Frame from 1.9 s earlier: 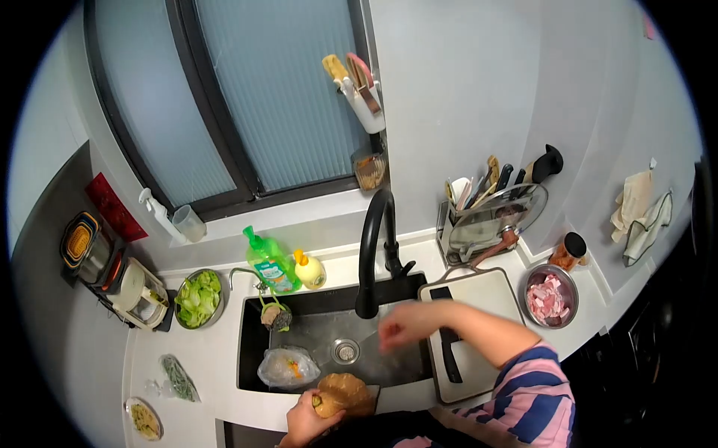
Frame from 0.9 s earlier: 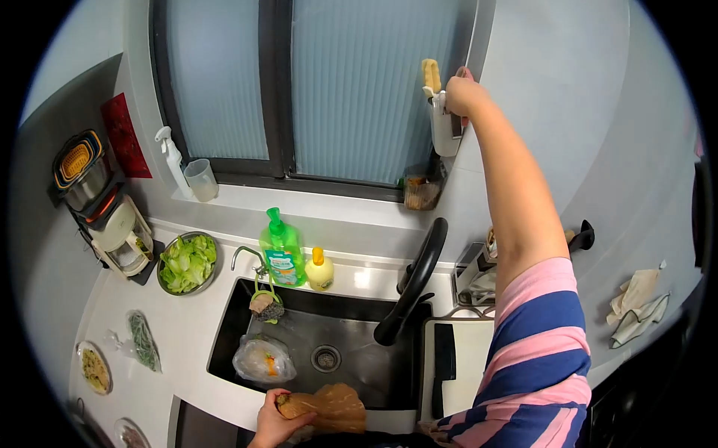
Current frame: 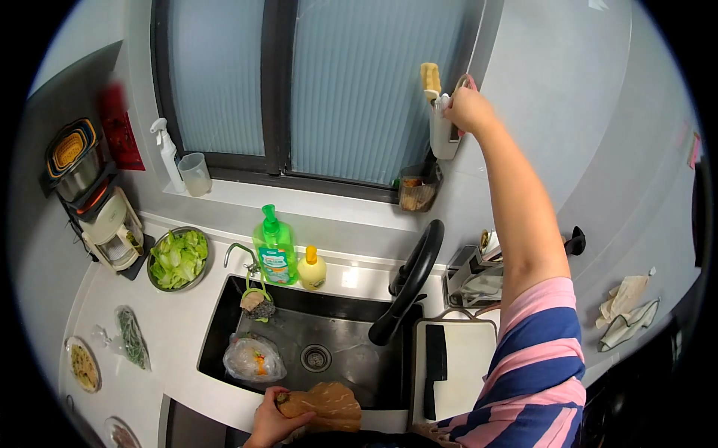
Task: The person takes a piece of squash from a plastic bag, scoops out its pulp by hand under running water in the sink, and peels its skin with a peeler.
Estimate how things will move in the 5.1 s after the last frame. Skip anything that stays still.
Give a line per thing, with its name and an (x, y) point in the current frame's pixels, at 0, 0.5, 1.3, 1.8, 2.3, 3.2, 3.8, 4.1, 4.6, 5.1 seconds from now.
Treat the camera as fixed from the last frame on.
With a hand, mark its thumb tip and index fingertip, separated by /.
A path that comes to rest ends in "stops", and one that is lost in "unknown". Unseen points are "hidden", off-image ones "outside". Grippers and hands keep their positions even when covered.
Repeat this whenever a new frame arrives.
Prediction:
white vegetable peeler: hidden (449, 98) (455, 81) (532, 191) (384, 386) (340, 388) (368, 367) (365, 370) (364, 367) (361, 374)
left hand: (314, 417)/(283, 394) (317, 418)/(284, 394) (317, 419)/(287, 391) (315, 421)/(288, 394) (322, 429)/(297, 406) (322, 427)/(295, 405) (318, 432)/(291, 406) (320, 434)/(293, 410) (310, 420)/(287, 389) (324, 431)/(323, 406)
right hand: (449, 113)/(455, 117) (456, 90)/(461, 94) (466, 72)/(470, 68) (538, 224)/(545, 200) (385, 389)/(382, 387) (334, 390)/(335, 391) (356, 369)/(360, 370) (357, 375)/(362, 374) (359, 373)/(363, 369) (356, 358)/(354, 362)

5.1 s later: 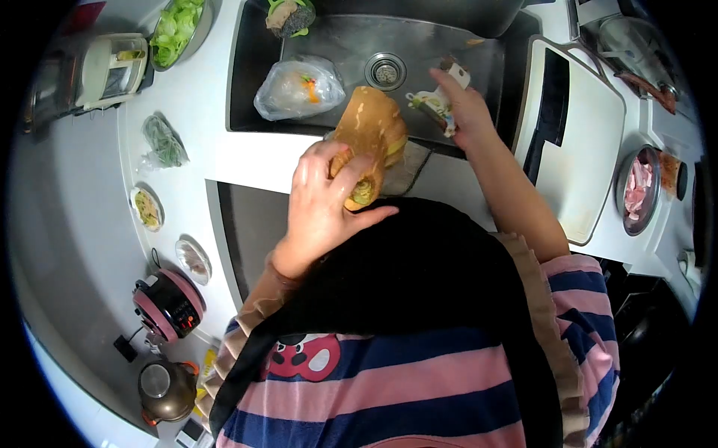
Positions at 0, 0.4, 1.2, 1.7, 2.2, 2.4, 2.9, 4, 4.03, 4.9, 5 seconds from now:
piece of butternut squash: (367, 139) (368, 163) (371, 154) (372, 157) (377, 151) (375, 141) (367, 145) (369, 142) (369, 141) (368, 162) (367, 166)
white vegetable peeler: (442, 99) (367, 132) (374, 95) (367, 105) (378, 84) (425, 73) (392, 113) (436, 99) (437, 98) (423, 76) (371, 112)
left hand: (370, 202)/(366, 159) (390, 198)/(392, 187) (392, 209)/(402, 198) (393, 213)/(409, 202) (399, 209)/(406, 200) (394, 201)/(398, 192) (383, 193)/(380, 181) (372, 198)/(358, 161) (368, 195)/(356, 158) (368, 200)/(330, 171) (369, 200)/(334, 169)
right hand: (435, 68)/(432, 77) (348, 119)/(359, 85) (367, 87)/(380, 58) (359, 100)/(374, 69) (375, 76)/(396, 50) (418, 62)/(436, 47) (386, 100)/(404, 74) (429, 90)/(443, 73) (430, 89)/(445, 72) (412, 68)/(424, 53) (363, 108)/(371, 83)

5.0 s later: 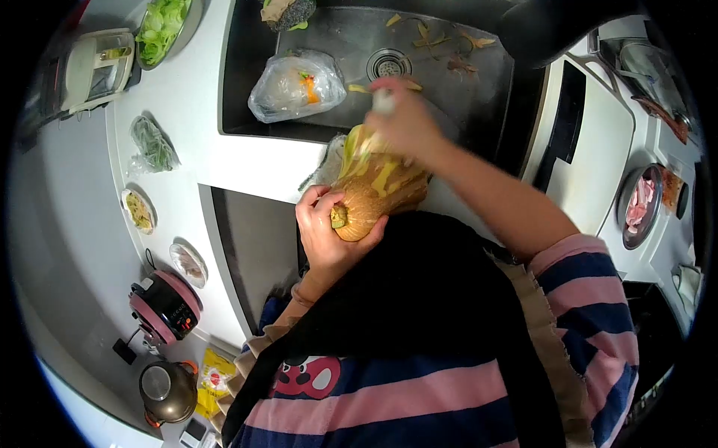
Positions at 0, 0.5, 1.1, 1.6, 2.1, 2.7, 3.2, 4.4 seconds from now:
piece of butternut squash: (376, 185) (370, 173) (353, 190) (357, 191) (362, 190) (361, 191) hidden (362, 181)
white vegetable peeler: (378, 121) (427, 91) (392, 153) (397, 154) (431, 110) (415, 146) (403, 148) (422, 101)
left hand: (376, 220)/(340, 191) (351, 197)/(307, 164) (312, 148)/(314, 132) (313, 149)/(314, 134) (310, 151)/(315, 135) (312, 161)/(315, 139) unknown
right hand: (370, 116)/(379, 88) (417, 73)/(425, 61) (379, 135)/(386, 105) (387, 142)/(390, 110) (421, 94)/(428, 71) (406, 128)/(407, 110) (393, 131)/(396, 109) (410, 90)/(418, 71)

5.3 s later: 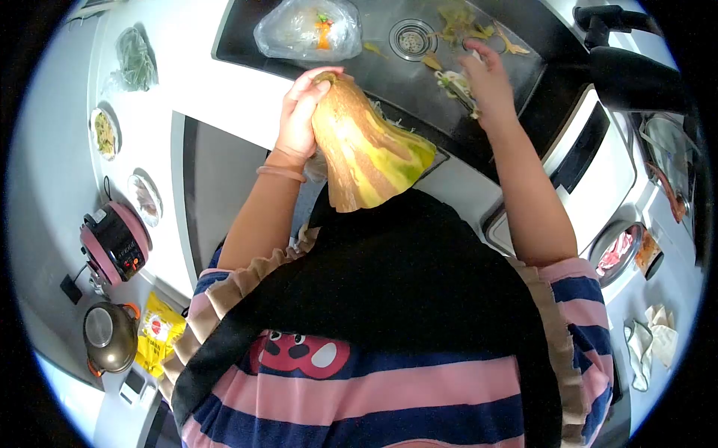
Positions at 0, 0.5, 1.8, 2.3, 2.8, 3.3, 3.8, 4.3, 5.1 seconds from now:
piece of butternut squash: (365, 146) (377, 116) (398, 174) (404, 161) (412, 152) (401, 160) (400, 157) (393, 155) (386, 158)
white vegetable peeler: (460, 84) hidden (425, 106) (430, 101) (463, 81) (416, 114) (447, 58) (436, 77) (427, 73)
left hand: (325, 84)/(339, 71) (277, 90)/(303, 82) (399, 223)/(376, 170) (408, 224)/(387, 170) (414, 211)/(390, 160) (411, 215)/(384, 171) (382, 204)/(378, 176) (375, 208)/(385, 182) (390, 225)/(392, 179)
right hand: (461, 57)/(466, 43) (452, 49)/(439, 40) (427, 92)/(446, 63) (421, 88)/(436, 65) (463, 70)/(479, 59) (410, 101)/(421, 66) (444, 50)/(457, 35) (425, 56)/(427, 23) (428, 53)/(439, 34)

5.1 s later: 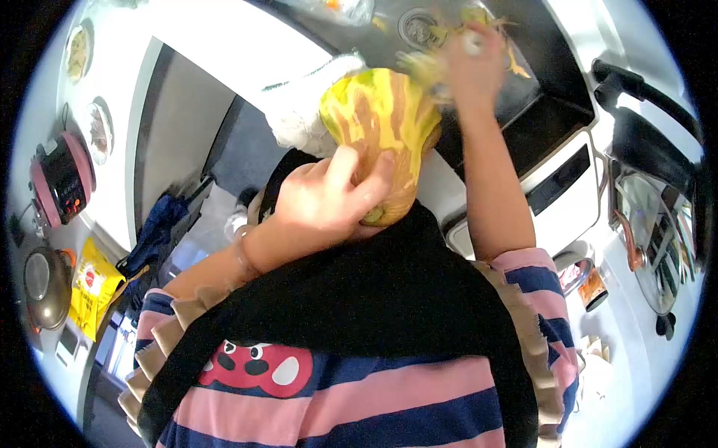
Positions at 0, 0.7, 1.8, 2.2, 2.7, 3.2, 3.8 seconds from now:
piece of butternut squash: (381, 137) (379, 136) (394, 116) (364, 160) (371, 163) (386, 152) (381, 156)
white vegetable peeler: (440, 65) (457, 79) (499, 127) (425, 118) (405, 116) (466, 100) (431, 119)
left hand: (366, 208)/(387, 160) (383, 220)/(394, 168) (371, 159)/(328, 104) (355, 195)/(331, 123) (366, 203)/(354, 136) (362, 200)/(348, 131) (365, 204)/(348, 133)
right hand: (449, 46)/(466, 33) (476, 54)/(475, 47) (528, 101)/(528, 92) (438, 67)/(470, 46) (439, 68)/(458, 54) (483, 83)/(496, 77) (446, 82)/(457, 65)

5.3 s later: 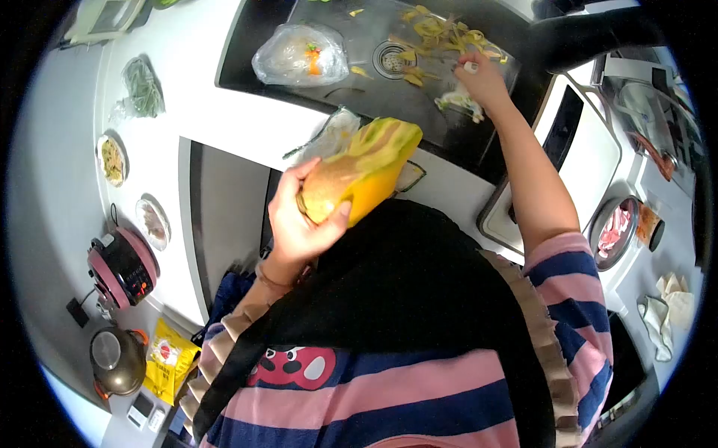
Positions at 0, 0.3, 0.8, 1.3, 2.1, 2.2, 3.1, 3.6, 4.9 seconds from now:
piece of butternut squash: (358, 170) (341, 160) (351, 137) (347, 169) (299, 170) (308, 171) (304, 151) (332, 166) (314, 156)
white vegetable peeler: (462, 95) (471, 120) (436, 156) (397, 197) (347, 205) (349, 206) (388, 129) (396, 101) (401, 87)
white dishcloth with dark trim: (337, 139) (337, 139) (337, 139) (337, 139) (337, 139) (337, 139) (364, 175) (386, 157) (379, 148)
left hand: (345, 202)/(316, 162) (319, 183)/(293, 131) (385, 132)/(313, 93) (250, 251)/(274, 140) (288, 237)/(221, 163) (326, 232)/(228, 154) (306, 159)/(242, 120) (350, 188)/(291, 126) (317, 159)/(256, 144)
right hand: (454, 68)/(464, 60) (443, 105)/(435, 68) (355, 185)/(380, 76) (407, 175)/(392, 103) (331, 141)/(310, 159) (336, 143)/(312, 157) (396, 156)/(393, 150) (401, 122)/(392, 108) (401, 61)/(418, 53)

